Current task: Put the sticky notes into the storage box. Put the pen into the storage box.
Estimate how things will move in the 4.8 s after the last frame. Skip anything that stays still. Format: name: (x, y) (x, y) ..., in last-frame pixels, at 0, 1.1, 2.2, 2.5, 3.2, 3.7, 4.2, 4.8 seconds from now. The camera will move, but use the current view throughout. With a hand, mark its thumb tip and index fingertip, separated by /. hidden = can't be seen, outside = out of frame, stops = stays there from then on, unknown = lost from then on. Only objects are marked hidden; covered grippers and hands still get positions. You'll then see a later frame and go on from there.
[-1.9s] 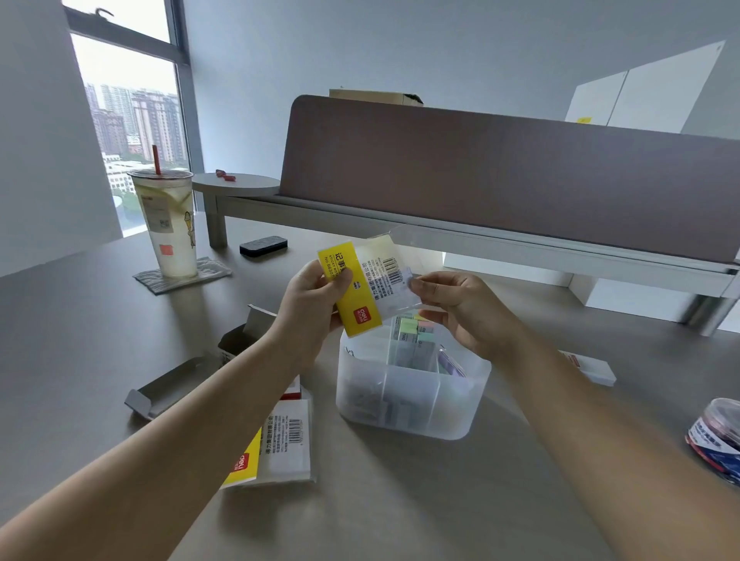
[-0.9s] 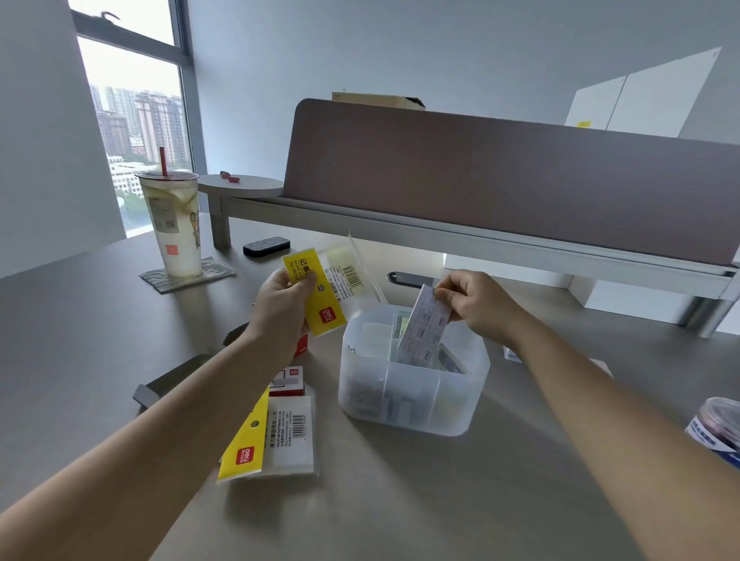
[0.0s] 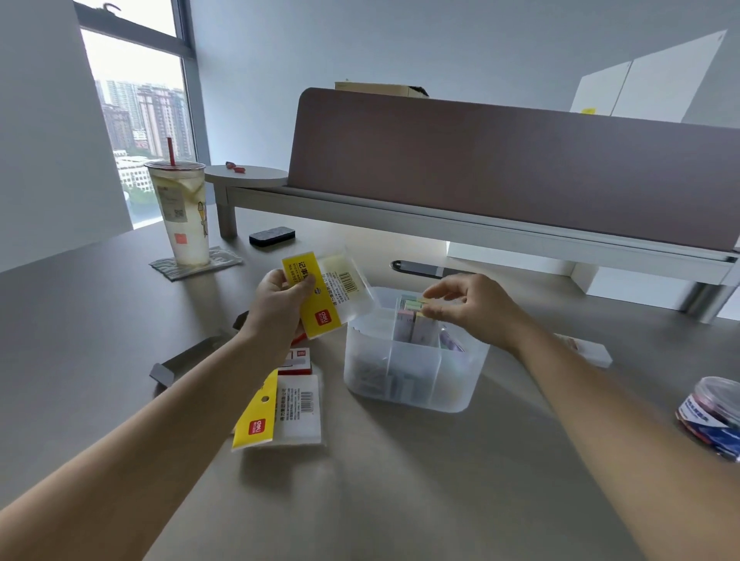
clear wrapper with yellow header: (327, 291) (274, 375) (263, 367) stops
clear hinged pen case: (582, 349) (582, 349) (564, 346) (546, 345) (474, 454) (388, 450) (396, 454) (399, 460)
bunch of black pens: hidden (578, 386) (562, 347) (544, 345) (473, 458) (388, 461) (396, 463) (395, 468)
left hand: (311, 276)/(311, 269) (333, 433)/(311, 366) (506, 529)/(472, 415) (489, 500)/(475, 408) (456, 446)/(439, 389) (375, 451)/(363, 404) (381, 446)/(373, 405) (383, 458)/(376, 411)
right hand: (418, 308)/(419, 296) (437, 481)/(439, 427) (550, 373)/(573, 335) (543, 360)/(556, 339) (498, 469)/(494, 452) (403, 464)/(407, 441) (414, 468)/(409, 437) (425, 455)/(418, 437)

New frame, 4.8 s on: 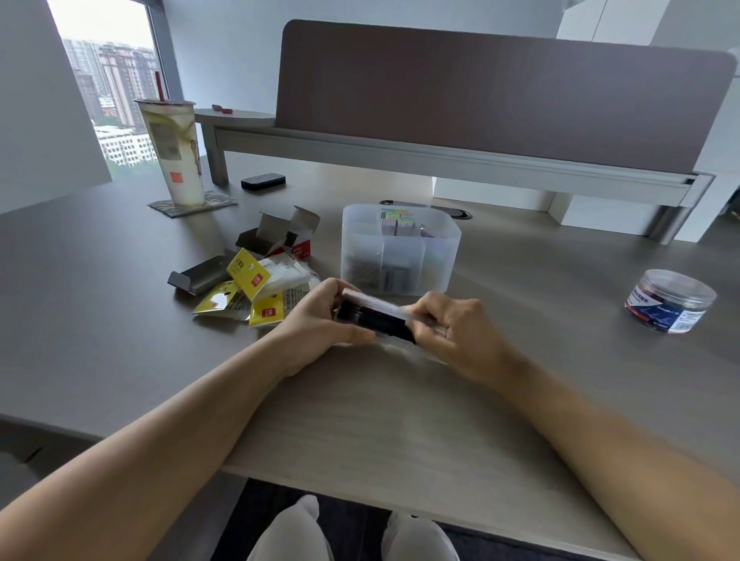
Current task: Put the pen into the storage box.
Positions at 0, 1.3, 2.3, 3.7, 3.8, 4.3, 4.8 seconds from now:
clear hinged pen case: (388, 318) (389, 295) (392, 293) (396, 301) (397, 300) (370, 265) (257, 203)
bunch of black pens: (385, 323) (385, 311) (392, 310) (395, 298) (396, 295) (401, 219) (402, 138)
left hand: (376, 329)/(369, 295) (365, 322)/(349, 245) (352, 325)/(356, 248) (350, 325)/(360, 252) (351, 324)/(360, 251) (328, 292)/(327, 218) (223, 225)/(212, 173)
right hand: (410, 319)/(405, 314) (388, 329)/(394, 310) (396, 322)/(394, 307) (404, 331)/(412, 323) (403, 329)/(406, 321) (391, 241)/(405, 249) (387, 144)/(384, 172)

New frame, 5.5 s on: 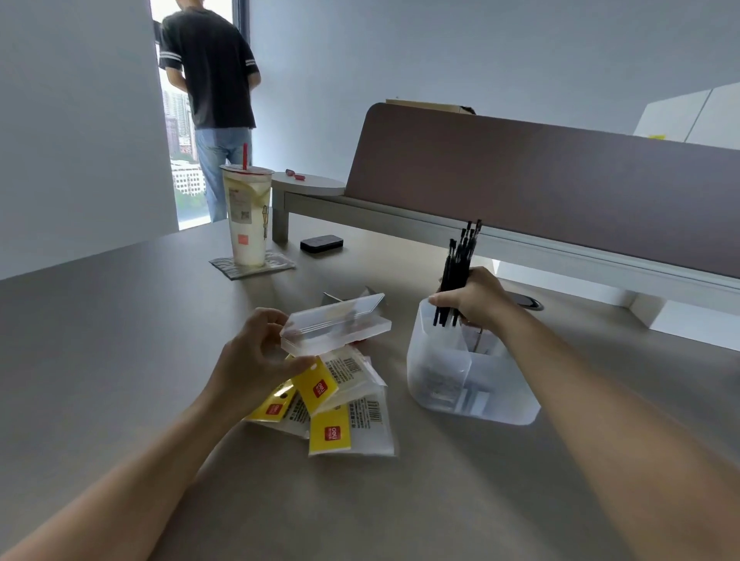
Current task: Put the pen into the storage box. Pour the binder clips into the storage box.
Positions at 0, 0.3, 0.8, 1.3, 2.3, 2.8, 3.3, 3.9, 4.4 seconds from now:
clear hinged pen case: (335, 325) (336, 339) (336, 337) (340, 343) stops
bunch of black pens: (456, 274) (432, 306) stops
clear round jar with blue label: outside outside outside outside (716, 467) (577, 477) (592, 490) (614, 482) (591, 475)
clear round lid: outside outside outside outside outside (602, 457) (620, 468) (642, 460) (626, 455)
bunch of colored binder clips: outside outside outside outside (727, 487) (581, 493) (598, 504) (624, 500) (599, 490)
left hand: (313, 359)/(294, 321) (316, 365)/(300, 327) (317, 366)/(297, 309) (574, 554)/(560, 463) (623, 529)/(594, 426) (600, 540)/(555, 435) (606, 553)/(574, 448) (617, 554)/(589, 439) (581, 556)/(564, 447)
right hand: (427, 299)/(437, 299) (416, 306)/(428, 297) (436, 330)/(451, 290) (648, 544)/(637, 495) (690, 480)/(724, 409) (577, 474)/(565, 396) (588, 499)/(564, 405) (601, 487)/(584, 390) (630, 512)/(587, 409)

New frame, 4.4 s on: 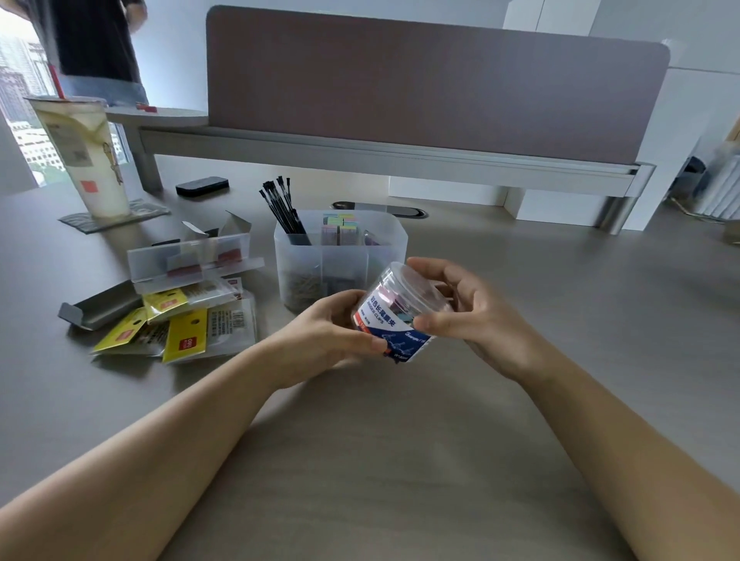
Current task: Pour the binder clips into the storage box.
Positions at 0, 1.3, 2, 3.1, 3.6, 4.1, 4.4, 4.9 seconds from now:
clear round jar with blue label: (398, 313) (369, 305) (409, 253) (368, 192) (367, 194) (367, 197) (365, 195) (359, 195)
clear round lid: (416, 288) (443, 335) stops
bunch of colored binder clips: (393, 318) (365, 314) (417, 247) (368, 172) (371, 178) (371, 186) (371, 187) (364, 188)
left hand: (386, 372)/(397, 306) (362, 351)/(363, 294) (413, 221)/(415, 238) (368, 182)/(362, 156) (365, 183)/(359, 151) (361, 197)/(361, 157) (362, 196)/(361, 155) (354, 196)/(349, 154)
right hand: (414, 328)/(400, 265) (424, 360)/(425, 302) (441, 223)/(429, 236) (394, 170)/(373, 181) (397, 175)/(373, 187) (393, 174)/(372, 187) (395, 174)/(374, 183) (395, 151)/(359, 158)

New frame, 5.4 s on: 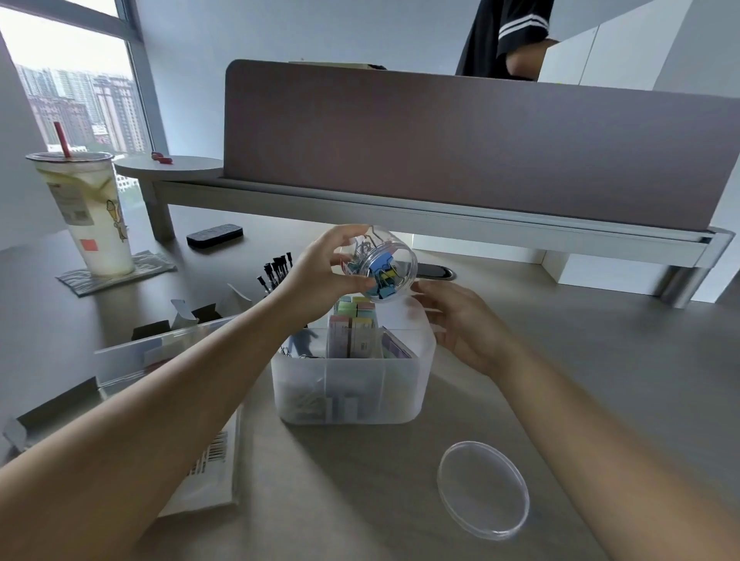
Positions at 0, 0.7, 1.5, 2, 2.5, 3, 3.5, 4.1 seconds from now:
clear round jar with blue label: (380, 265) (386, 262) (391, 261) (390, 261) (392, 270) (392, 264) (397, 263) (404, 268)
bunch of colored binder clips: (382, 272) (388, 274) (393, 271) (391, 271) (399, 306) (395, 320) stops
left hand: (370, 280)/(369, 226) (376, 287)/(371, 224) (380, 285)/(375, 222) (381, 281)/(374, 220) (382, 297)/(379, 237) (380, 298)/(385, 235) (385, 300)/(391, 232) (390, 301)/(396, 234)
right hand: (413, 281)/(397, 287) (405, 322)/(406, 266) (408, 311)/(410, 267) (409, 308)/(410, 267) (415, 299)/(416, 281) (415, 299)/(414, 275) (421, 300)/(414, 273) (423, 312)/(408, 277)

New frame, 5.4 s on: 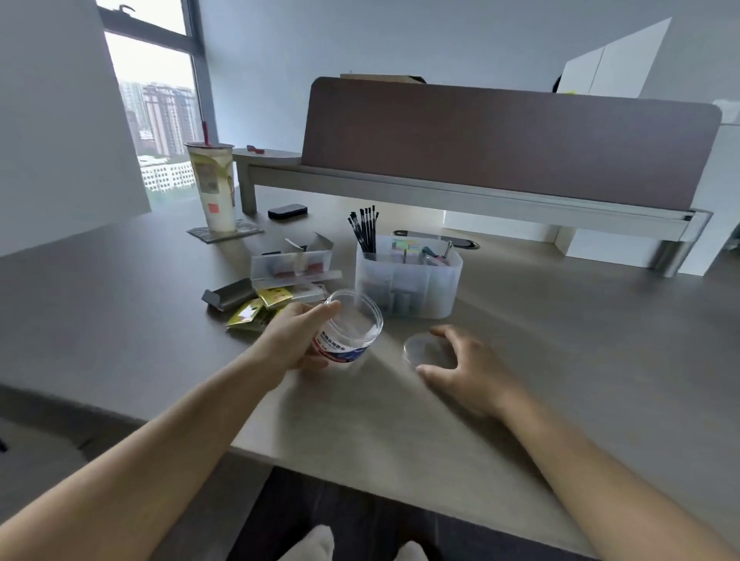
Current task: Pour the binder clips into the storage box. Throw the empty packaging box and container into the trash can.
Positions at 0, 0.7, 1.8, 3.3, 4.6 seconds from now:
clear wrapper with yellow header: hidden hidden hidden (290, 294) (231, 286)
clear hinged pen case: (293, 268) (293, 268) (293, 268) (293, 268) (74, 269)
clear round jar with blue label: (346, 326) outside outside hidden hidden
clear round lid: (429, 353) (121, 319) outside hidden hidden
left hand: (341, 300)/(339, 311) outside outside (229, 303)/(220, 265) (21, 284)/(12, 250)
right hand: (415, 363)/(426, 320) (100, 346)/(135, 285) outside (306, 312)/(303, 274) (264, 282)/(267, 284)

